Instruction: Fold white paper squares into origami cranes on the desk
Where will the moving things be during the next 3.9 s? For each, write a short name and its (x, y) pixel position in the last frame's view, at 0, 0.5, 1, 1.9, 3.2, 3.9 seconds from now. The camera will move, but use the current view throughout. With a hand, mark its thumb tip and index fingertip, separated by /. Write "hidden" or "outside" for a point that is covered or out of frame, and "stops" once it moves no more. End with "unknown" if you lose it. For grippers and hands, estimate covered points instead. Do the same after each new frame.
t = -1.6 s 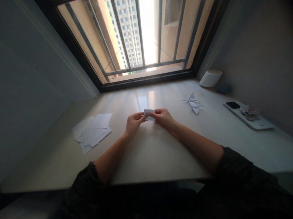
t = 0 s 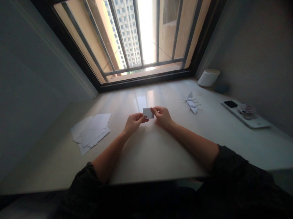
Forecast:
small folded white paper: (148, 113) (148, 114) (142, 108) stops
left hand: (148, 117)/(148, 116) (147, 116)/(147, 117) (142, 112)/(142, 114) (143, 112)/(142, 114) (143, 112)/(142, 117) (139, 110)/(137, 115)
right hand: (150, 108)/(151, 114) (150, 109)/(150, 114) (145, 114)/(146, 115) (148, 110)/(148, 115) (144, 116)/(145, 118) (143, 117)/(145, 119)

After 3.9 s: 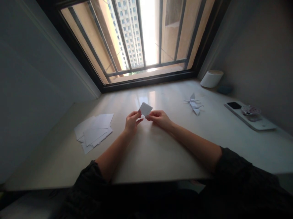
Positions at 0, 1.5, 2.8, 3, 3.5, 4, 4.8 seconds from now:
left hand: (141, 110)/(140, 115) (146, 114)/(147, 115) (147, 115)/(148, 115) (146, 114)/(146, 112) (146, 114)/(143, 110) stops
right hand: (146, 117)/(148, 119) (152, 110)/(151, 108) (149, 114)/(150, 116) (150, 113)/(151, 115) (150, 113)/(149, 113) stops

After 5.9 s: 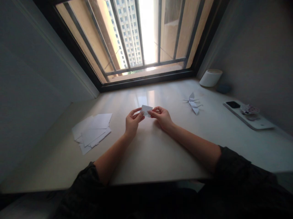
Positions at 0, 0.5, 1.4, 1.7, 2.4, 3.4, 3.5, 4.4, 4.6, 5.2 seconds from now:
left hand: (144, 113)/(142, 109) (145, 113)/(139, 110) (145, 113)/(139, 109) (143, 112)/(136, 110) (147, 115)/(147, 117) (146, 116)/(146, 110) (148, 118)/(146, 110) (141, 112)/(142, 115) stops
right hand: (149, 111)/(153, 112) (150, 112)/(155, 111) (148, 113)/(153, 108) (150, 111)/(152, 107) (150, 111)/(147, 107) (151, 110)/(148, 109) (151, 110)/(148, 109) (146, 116)/(144, 111) (147, 115)/(145, 112) (148, 113)/(147, 111)

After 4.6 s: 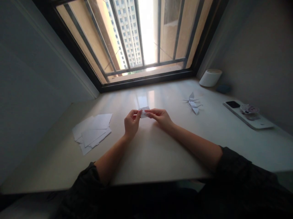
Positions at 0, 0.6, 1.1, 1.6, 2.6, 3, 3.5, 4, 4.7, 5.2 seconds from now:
left hand: (141, 112)/(141, 115) (143, 113)/(142, 113) (143, 113)/(141, 113) (142, 112)/(140, 113) (142, 112)/(140, 114) (145, 114)/(135, 113) (143, 112)/(136, 113) (146, 115)/(140, 109) (144, 113)/(137, 111) (146, 115)/(142, 111)
right hand: (147, 115)/(145, 112) (148, 114)/(147, 111) (148, 116)/(148, 112) (148, 116)/(148, 112) (149, 114)/(149, 112) (149, 114)/(150, 112) (149, 113)/(151, 112) (148, 116)/(150, 109) (149, 113)/(148, 107) (148, 114)/(147, 110)

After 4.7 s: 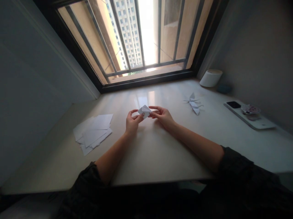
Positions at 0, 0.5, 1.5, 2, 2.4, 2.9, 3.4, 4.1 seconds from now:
left hand: (144, 114)/(138, 111) (146, 115)/(143, 111) (144, 114)/(143, 113) (144, 114)/(142, 110) (146, 115)/(145, 111) (145, 115)/(145, 113) (145, 114)/(143, 113) (144, 114)/(142, 114)

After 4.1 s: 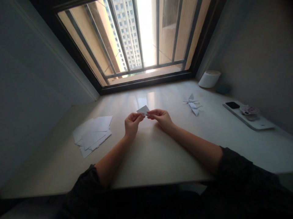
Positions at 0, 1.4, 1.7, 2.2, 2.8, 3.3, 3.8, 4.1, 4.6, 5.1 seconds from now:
small folded white paper: (143, 111) (145, 113) (146, 112) (146, 111) (145, 112) (147, 118) (150, 114) (149, 115) (147, 113) (148, 113)
left hand: (144, 115)/(141, 116) (145, 115)/(142, 113) (146, 117)/(144, 115) (145, 115)/(142, 113) (144, 115)/(142, 111) (144, 119)/(142, 109) (147, 118)/(141, 109) (144, 116)/(141, 110) (141, 115)/(143, 111) (144, 116)/(144, 112)
right hand: (149, 115)/(149, 113) (149, 115)/(151, 113) (147, 118)/(150, 110) (149, 115)/(150, 109) (149, 114)/(150, 107) (148, 118)/(148, 107) (151, 114)/(152, 109) (150, 114)/(149, 110) (148, 118)/(145, 111) (148, 116)/(147, 114)

